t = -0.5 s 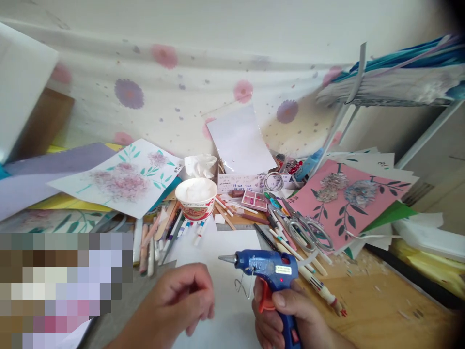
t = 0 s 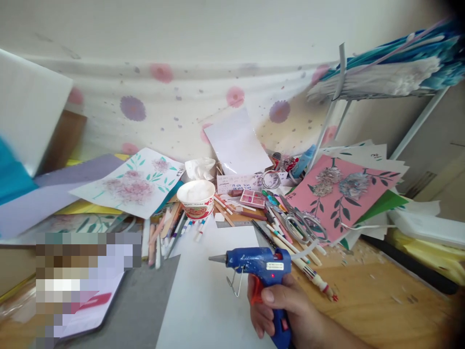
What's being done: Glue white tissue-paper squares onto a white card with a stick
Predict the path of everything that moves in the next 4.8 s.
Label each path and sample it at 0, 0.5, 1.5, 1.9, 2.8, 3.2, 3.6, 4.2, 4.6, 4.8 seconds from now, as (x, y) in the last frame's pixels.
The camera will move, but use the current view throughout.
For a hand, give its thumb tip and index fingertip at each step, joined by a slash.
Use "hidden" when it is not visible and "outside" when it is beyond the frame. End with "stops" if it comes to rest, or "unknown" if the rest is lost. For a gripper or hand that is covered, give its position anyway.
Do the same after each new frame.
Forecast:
blue hot glue gun: (264, 268) (264, 269) (258, 267) (256, 273) (256, 266) (255, 267) (257, 263) stops
right hand: (263, 295)/(256, 301) (257, 297)/(250, 298) (244, 287)/(245, 285) (239, 294)/(244, 291) (243, 287)/(245, 288) (243, 288)/(244, 289) (246, 284)/(245, 290) stops

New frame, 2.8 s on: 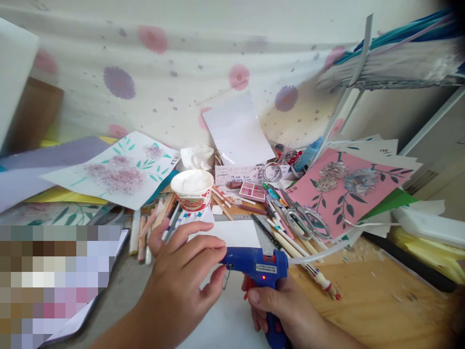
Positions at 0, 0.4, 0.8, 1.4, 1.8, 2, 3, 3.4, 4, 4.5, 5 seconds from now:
blue hot glue gun: (259, 267) (258, 267) (260, 264) (261, 264) (259, 265) (260, 264) (264, 261) (264, 265) (262, 280) (259, 300) (259, 314)
left hand: (219, 256)/(228, 259) (218, 257)/(228, 261) (217, 251)/(227, 260) (215, 255)/(228, 272) (213, 253)/(227, 271) (216, 250)/(227, 267) (210, 247)/(220, 245) (217, 254)/(227, 250) (208, 262)/(223, 267) (210, 273)/(231, 261) (213, 278)/(238, 268)
right hand: (246, 292)/(245, 290) (245, 293)/(244, 291) (249, 289)/(246, 293) (250, 290)/(249, 296) (248, 288)/(248, 293) (248, 288)/(247, 292) (254, 284)/(253, 292) (250, 291)/(249, 292) (247, 310)/(249, 290) (254, 303)/(255, 307) (253, 310)/(250, 298)

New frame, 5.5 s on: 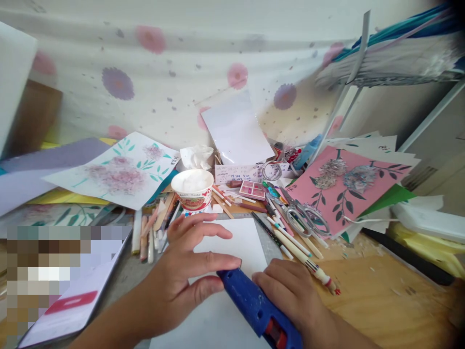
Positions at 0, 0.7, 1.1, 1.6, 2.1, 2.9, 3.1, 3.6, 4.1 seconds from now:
blue hot glue gun: (258, 310) (247, 315) (243, 320) (239, 327) (236, 333) (239, 327) (240, 323) stops
left hand: (224, 274)/(241, 267) (203, 282)/(242, 274) (197, 292)/(227, 294) (190, 305)/(226, 304) (187, 309)/(213, 310) (191, 297)/(226, 300) (193, 294)/(226, 298) (193, 293)/(224, 297) (205, 292)/(229, 298)
right hand: (261, 317)/(254, 293) (248, 324)/(245, 287) (245, 316)/(243, 292) (246, 307)/(242, 296) (242, 307)/(240, 301) (245, 302)/(241, 294) (243, 306)/(242, 294) stops

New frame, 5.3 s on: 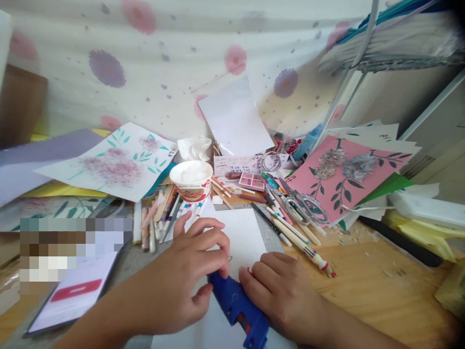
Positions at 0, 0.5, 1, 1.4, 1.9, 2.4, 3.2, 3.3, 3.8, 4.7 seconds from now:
blue hot glue gun: (238, 304) (241, 303) (240, 302) (242, 300) (242, 345) outside outside outside outside hidden
left hand: (199, 281)/(225, 282) (200, 278)/(226, 282) (200, 277)/(231, 282) (200, 280)/(233, 273) (216, 299)/(219, 320) (212, 329)/(216, 347) outside outside outside (213, 347)/outside
right hand: (245, 285)/(241, 279) (246, 285)/(243, 277) (246, 280)/(243, 275) (247, 282)/(244, 275) (238, 315)/(241, 310) (237, 348)/(237, 338) outside outside outside/(243, 347) unknown

